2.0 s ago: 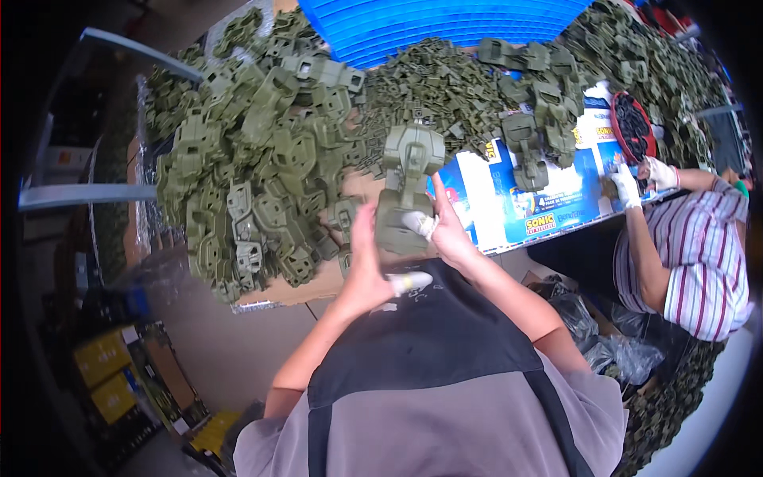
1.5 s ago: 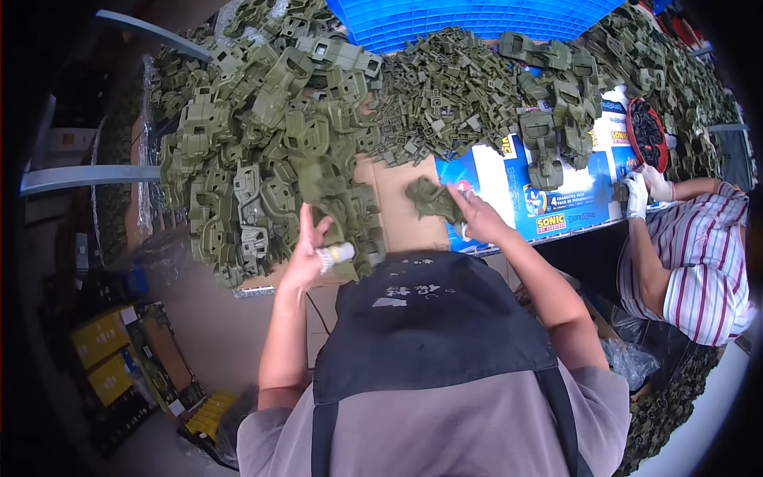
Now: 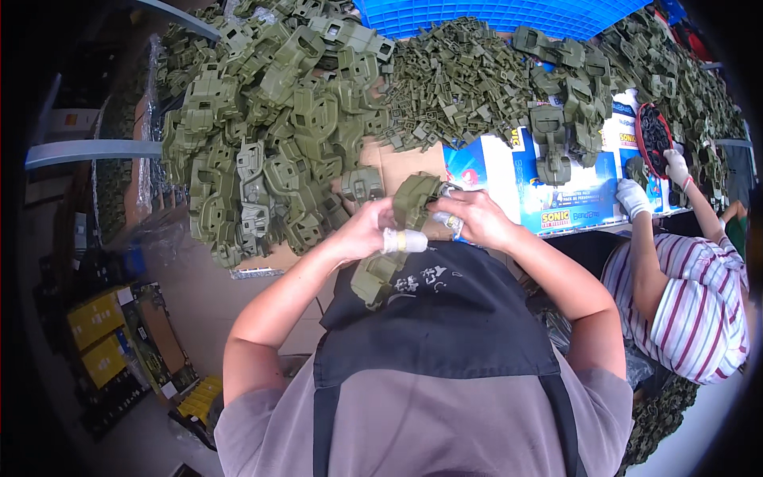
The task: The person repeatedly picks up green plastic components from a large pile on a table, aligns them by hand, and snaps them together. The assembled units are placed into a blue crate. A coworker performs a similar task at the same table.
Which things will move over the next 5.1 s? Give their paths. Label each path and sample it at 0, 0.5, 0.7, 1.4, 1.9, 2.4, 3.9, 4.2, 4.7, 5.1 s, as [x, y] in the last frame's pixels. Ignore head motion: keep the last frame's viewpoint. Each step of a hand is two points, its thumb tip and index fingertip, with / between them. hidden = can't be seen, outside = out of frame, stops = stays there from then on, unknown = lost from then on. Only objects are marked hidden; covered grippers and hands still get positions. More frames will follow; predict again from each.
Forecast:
green plastic car body half: [393, 241] [370, 208] [371, 209] [397, 213] [415, 225] [410, 228] [436, 248] [440, 246] [413, 239] [415, 241]
green plastic car body half: [448, 197] [448, 197] [448, 197] [448, 197] [448, 197] [448, 197] [443, 236] [445, 232] [419, 227] [418, 228]
left hand: [419, 240]/[425, 207] [362, 176]/[376, 173] [360, 182]/[382, 183] [386, 186]/[410, 194] [418, 193]/[432, 197] [408, 197]/[422, 197] [423, 250]/[448, 211] [420, 250]/[442, 191] [399, 256]/[402, 212] [407, 254]/[404, 212]
right hand: [451, 218]/[433, 206] [485, 146]/[476, 134] [482, 147]/[475, 138] [455, 247]/[454, 235] [441, 257]/[430, 249] [432, 265]/[419, 254] [459, 250]/[449, 216] [462, 250]/[451, 215] [417, 249]/[403, 201] [446, 225]/[399, 201]

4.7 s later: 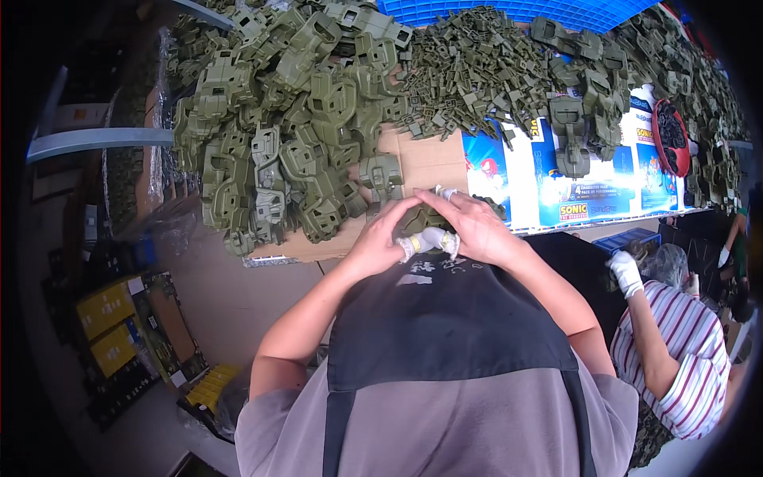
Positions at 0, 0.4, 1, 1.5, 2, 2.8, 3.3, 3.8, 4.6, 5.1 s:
green plastic car body half: [432, 227] [434, 229] [435, 190] [453, 227] [484, 232] [624, 69] [622, 84] hidden hidden hidden
green plastic car body half: [439, 215] [437, 216] [463, 188] [479, 227] [492, 218] [632, 75] [628, 87] hidden hidden hidden
green plastic car body half: [373, 182] [373, 182] [373, 182] [373, 182] [373, 182] [373, 182] [373, 182] [373, 182] [379, 189] [419, 176]
green plastic car body half: [391, 179] [391, 179] [391, 179] [391, 179] [391, 179] [391, 179] [391, 179] [391, 179] [395, 186] [442, 183]
left hand: [417, 244]/[420, 199] [424, 242]/[422, 199] [423, 206]/[431, 158] [446, 232]/[468, 196] [455, 228]/[472, 203] [476, 240]/[502, 144] unknown
right hand: [436, 237]/[422, 188] [465, 213]/[418, 187] [475, 216]/[459, 145] [466, 244]/[471, 192] [487, 242]/[489, 205] [617, 86]/[638, 90] [519, 285]/[523, 274] [499, 270]/[498, 258] [402, 219]/[409, 204] [435, 225]/[453, 174]

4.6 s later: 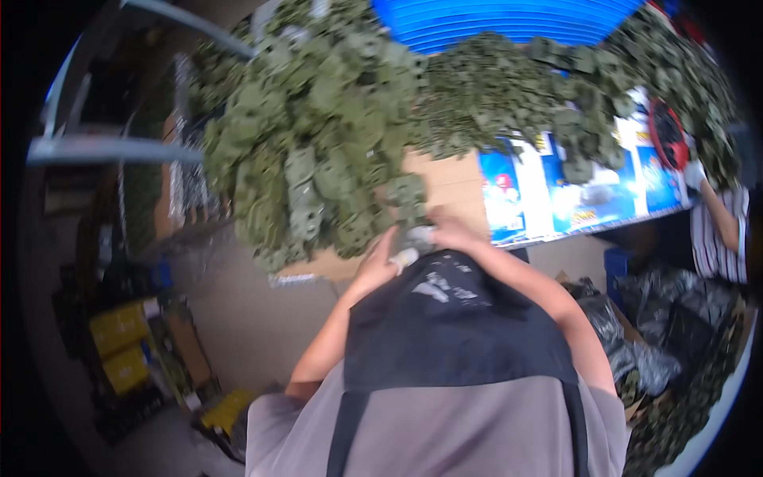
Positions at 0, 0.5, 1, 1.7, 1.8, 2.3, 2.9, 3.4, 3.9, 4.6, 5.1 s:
green plastic car body half: [402, 209] [438, 194] [412, 187] [379, 198] [391, 207] [421, 210] [355, 193] [307, 197] [321, 190] [359, 224] [368, 242]
green plastic car body half: [416, 205] [458, 199] [454, 186] [471, 214] stops
left hand: [397, 260]/[388, 226] [445, 236]/[415, 170] [423, 225]/[390, 170] [381, 165]/[393, 165] [390, 179]/[396, 173] [430, 200]/[438, 179] [367, 213]/[377, 175] [320, 212]/[330, 169] [311, 154]/[328, 143] [353, 193]/[379, 201] [371, 214]/[390, 216]
right hand: [424, 236]/[430, 223] [456, 237]/[469, 190] [470, 232]/[472, 181] [505, 164]/[505, 151] [501, 178]/[500, 165] [476, 196]/[467, 182] [409, 188]/[392, 171] [375, 184]/[344, 167] [477, 168]/[479, 160] [404, 268]/[383, 250] [403, 282]/[384, 272]

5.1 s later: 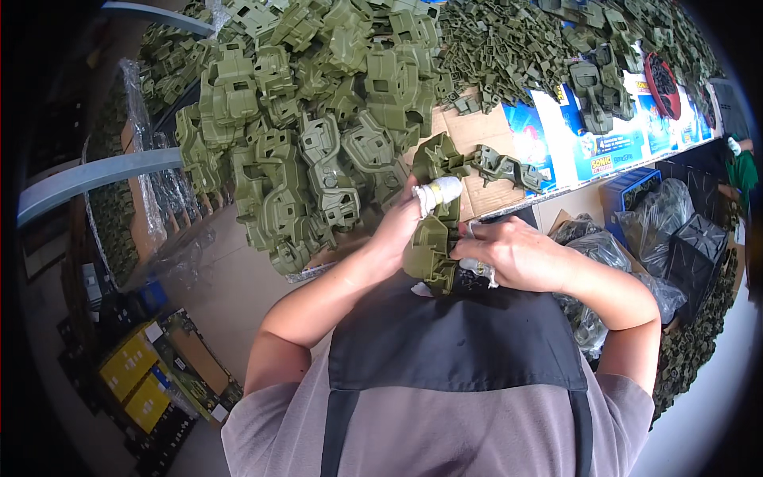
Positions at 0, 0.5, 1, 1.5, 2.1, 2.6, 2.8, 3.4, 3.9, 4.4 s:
green plastic car body half: [435, 217] [421, 222] [373, 155] [378, 145] [380, 170] [365, 172] [390, 170] [420, 256] [428, 261] [419, 255]
green plastic car body half: [507, 168] [507, 168] [506, 123] [423, 172] [402, 171] [378, 157] [397, 156] [421, 244] [428, 246] [420, 242]
left hand: [434, 184]/[450, 183] [406, 188]/[430, 190] [349, 124]/[363, 108] [387, 164]/[354, 133] [377, 170]/[364, 153] [387, 168]/[368, 135] [334, 186]/[287, 137] [406, 273]/[423, 224] stops
right hand: [489, 258]/[469, 251] [476, 264]/[447, 249] [499, 183]/[511, 147] [432, 215]/[443, 163] [432, 232]/[447, 148] [440, 223]/[435, 158] [455, 212]/[450, 167] [454, 258]/[430, 228] [452, 261]/[431, 229] [456, 249]/[434, 218]

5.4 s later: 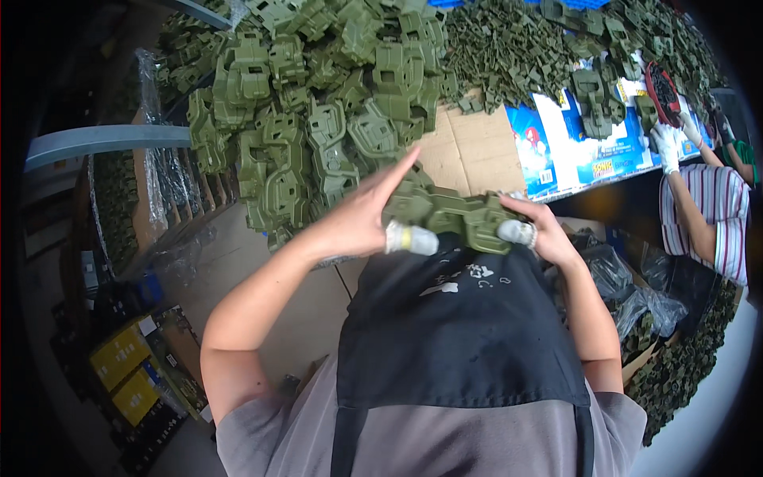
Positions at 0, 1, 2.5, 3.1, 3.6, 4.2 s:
green plastic car body half: [451, 221] [579, 230] [558, 184] [586, 127] [590, 102] [590, 102]
green plastic car body half: [455, 206] [577, 218] [554, 169] [588, 119] [600, 100] [600, 100]
left hand: [432, 243]/[430, 152] [581, 230]/[582, 190] [523, 206]/[517, 128] [534, 157]/[518, 85] [320, 218]/[293, 198] [407, 182]/[377, 154]
right hand: [497, 236]/[492, 200] [587, 221]/[579, 172] [586, 206]/[599, 145] [610, 162]/[619, 136] [614, 110]/[636, 91] [416, 182]/[413, 137]

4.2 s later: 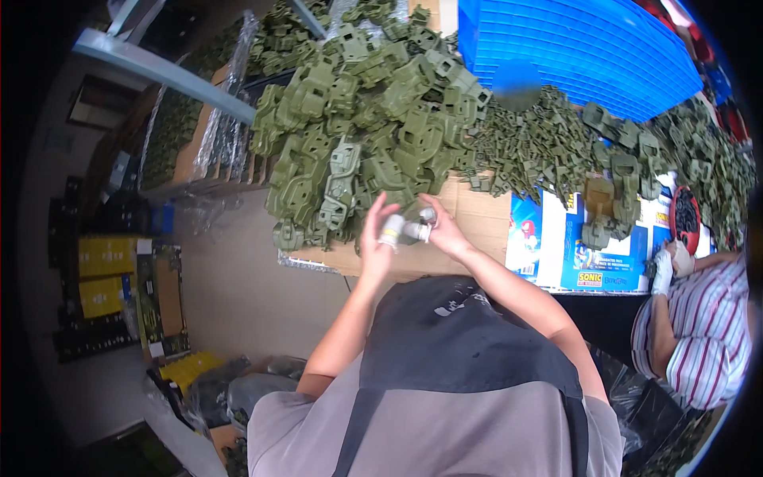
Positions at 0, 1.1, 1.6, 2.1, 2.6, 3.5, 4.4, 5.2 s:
green plastic car body half: [391, 197] [462, 232] [457, 195] [461, 218] [467, 244] [441, 229] [401, 235] [474, 251]
green plastic car body half: [408, 194] [505, 243] [510, 234] stops
left hand: [395, 225]/[382, 195] [444, 272]/[445, 217] [431, 197]/[462, 184] [469, 214]/[470, 195] [479, 243]/[491, 226] [437, 205]/[453, 210] [390, 208]/[413, 212] [484, 231]/[488, 244]
right hand: [408, 231]/[423, 194] [480, 283]/[514, 226] [541, 144]/[547, 131] [522, 220]/[510, 196] [523, 249]/[511, 229] [559, 194]/[562, 184] [541, 222]/[542, 209] [503, 298]/[479, 284]

